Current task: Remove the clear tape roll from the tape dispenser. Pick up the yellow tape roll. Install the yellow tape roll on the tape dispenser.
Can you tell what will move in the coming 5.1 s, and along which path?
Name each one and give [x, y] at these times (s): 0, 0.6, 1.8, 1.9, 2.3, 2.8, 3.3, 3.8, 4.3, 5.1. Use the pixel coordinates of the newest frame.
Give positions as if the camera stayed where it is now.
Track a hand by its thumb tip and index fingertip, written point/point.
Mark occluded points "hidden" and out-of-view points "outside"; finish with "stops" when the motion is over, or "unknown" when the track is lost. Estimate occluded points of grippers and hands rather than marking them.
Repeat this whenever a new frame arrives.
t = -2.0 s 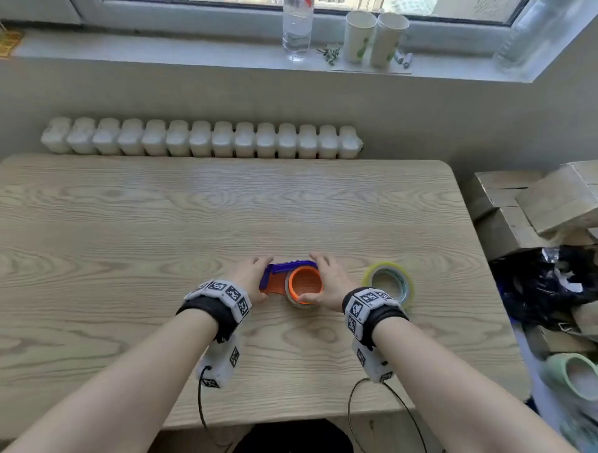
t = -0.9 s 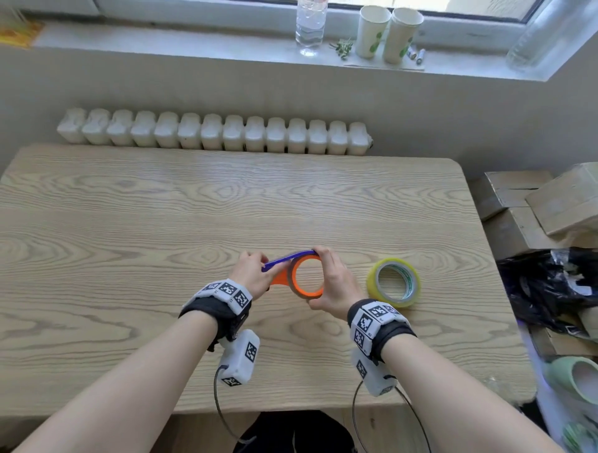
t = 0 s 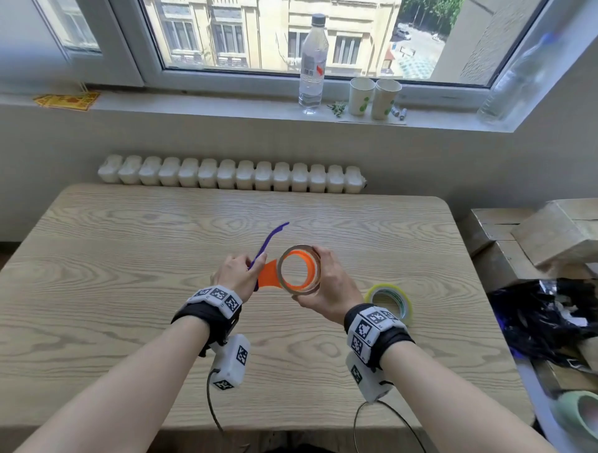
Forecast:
orange and blue tape dispenser: [278, 267] [255, 268] [311, 284] [310, 284] [315, 264] [307, 251] [310, 247] [312, 256] [311, 252] [317, 207]
clear tape roll: [299, 270] [313, 299] [308, 318] stops
yellow tape roll: [388, 305] [388, 305] [384, 301] [383, 301] [378, 251] [332, 249] [333, 248] [335, 262] [333, 268] [313, 243]
left hand: [264, 254]/[252, 275] [237, 254]/[231, 279] [300, 264]/[286, 290] [297, 265]/[286, 289] [299, 248]/[290, 273] [302, 234]/[289, 263] [305, 226]/[312, 221] [306, 235]/[315, 237] [284, 207]/[295, 226] [315, 235]/[325, 233]
right hand: [294, 295]/[312, 245] [304, 322]/[323, 280] [365, 316]/[396, 284] [365, 315]/[397, 285] [361, 266]/[396, 232] [319, 275]/[338, 221] [321, 276]/[345, 215] [334, 259]/[341, 218] [339, 251]/[341, 241] [326, 248]/[325, 242]

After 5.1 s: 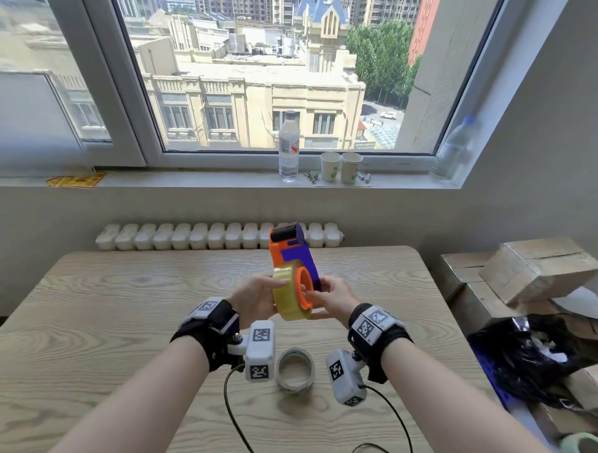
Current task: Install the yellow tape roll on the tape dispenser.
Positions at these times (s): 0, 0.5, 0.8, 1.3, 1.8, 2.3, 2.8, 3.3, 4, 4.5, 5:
orange and blue tape dispenser: [294, 260] [299, 257] [300, 259] [302, 262] [304, 264] [302, 263] [297, 264] [303, 267] [298, 271] stops
yellow tape roll: [292, 290] [293, 291] [295, 293] [296, 296] [297, 301] [295, 299] [292, 299] [297, 305] [293, 309] stops
left hand: [292, 284]/[303, 282] [295, 269]/[308, 277] [293, 264]/[310, 274] [310, 290]/[312, 279] [315, 303]/[311, 282] [312, 312]/[307, 286] [315, 307]/[300, 283] [311, 324]/[310, 294] [309, 323]/[307, 297] [307, 328]/[301, 296] [306, 325]/[300, 296]
right hand: [305, 295]/[303, 290] [300, 265]/[296, 282] [297, 271]/[301, 285] [300, 269]/[298, 286] [305, 267]/[301, 292] [300, 273]/[303, 287] [305, 277]/[300, 274] [296, 283]/[293, 271] [295, 290]/[294, 286] [297, 293]/[292, 283] [299, 287]/[289, 278]

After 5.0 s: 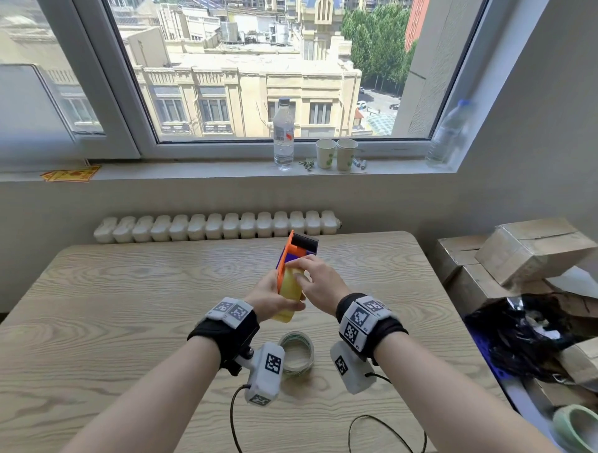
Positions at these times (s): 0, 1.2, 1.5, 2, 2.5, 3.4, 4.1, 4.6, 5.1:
orange and blue tape dispenser: [293, 258] [294, 259] [292, 261] [292, 271] [297, 268] [306, 270] [308, 276] [308, 276] [299, 260]
left hand: [304, 307]/[297, 279] [305, 307]/[298, 281] [305, 305]/[297, 285] [300, 293]/[296, 296] [301, 288]/[296, 293] [306, 276]/[301, 288] [307, 283]/[303, 295] [307, 283]/[304, 295] [295, 258]/[294, 277]
right hand: [296, 271]/[286, 263] [295, 271]/[296, 270] [301, 267]/[297, 268] [299, 258]/[298, 259] [307, 246]/[305, 247] [324, 232]/[326, 234] [313, 241]/[323, 245] [316, 244]/[325, 248] [315, 281]/[321, 263]

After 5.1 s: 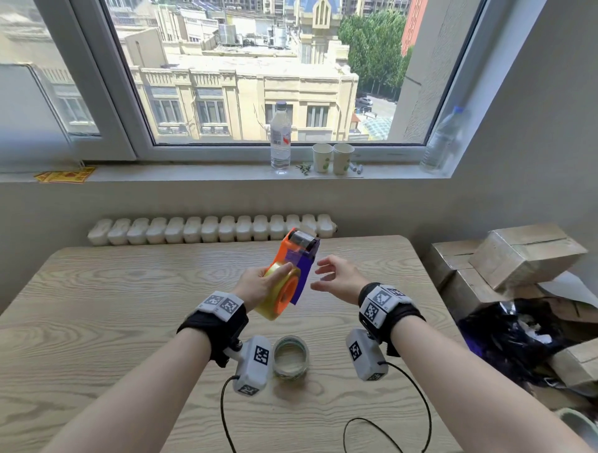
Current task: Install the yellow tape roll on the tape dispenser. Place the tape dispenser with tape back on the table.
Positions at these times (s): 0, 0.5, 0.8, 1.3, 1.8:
orange and blue tape dispenser: [294, 264] [305, 249] [303, 250] [314, 263] [329, 294]
yellow tape roll: [278, 290] [291, 278] [293, 278] [310, 286] [328, 314]
left hand: [291, 262]/[289, 282] [304, 247]/[303, 270] [307, 250]/[295, 267] [306, 284]/[293, 268] [315, 312]/[309, 303]
right hand: [310, 286]/[316, 267] [304, 276]/[302, 263] [309, 274]/[309, 271] [320, 281]/[324, 271] [336, 311]/[341, 301]

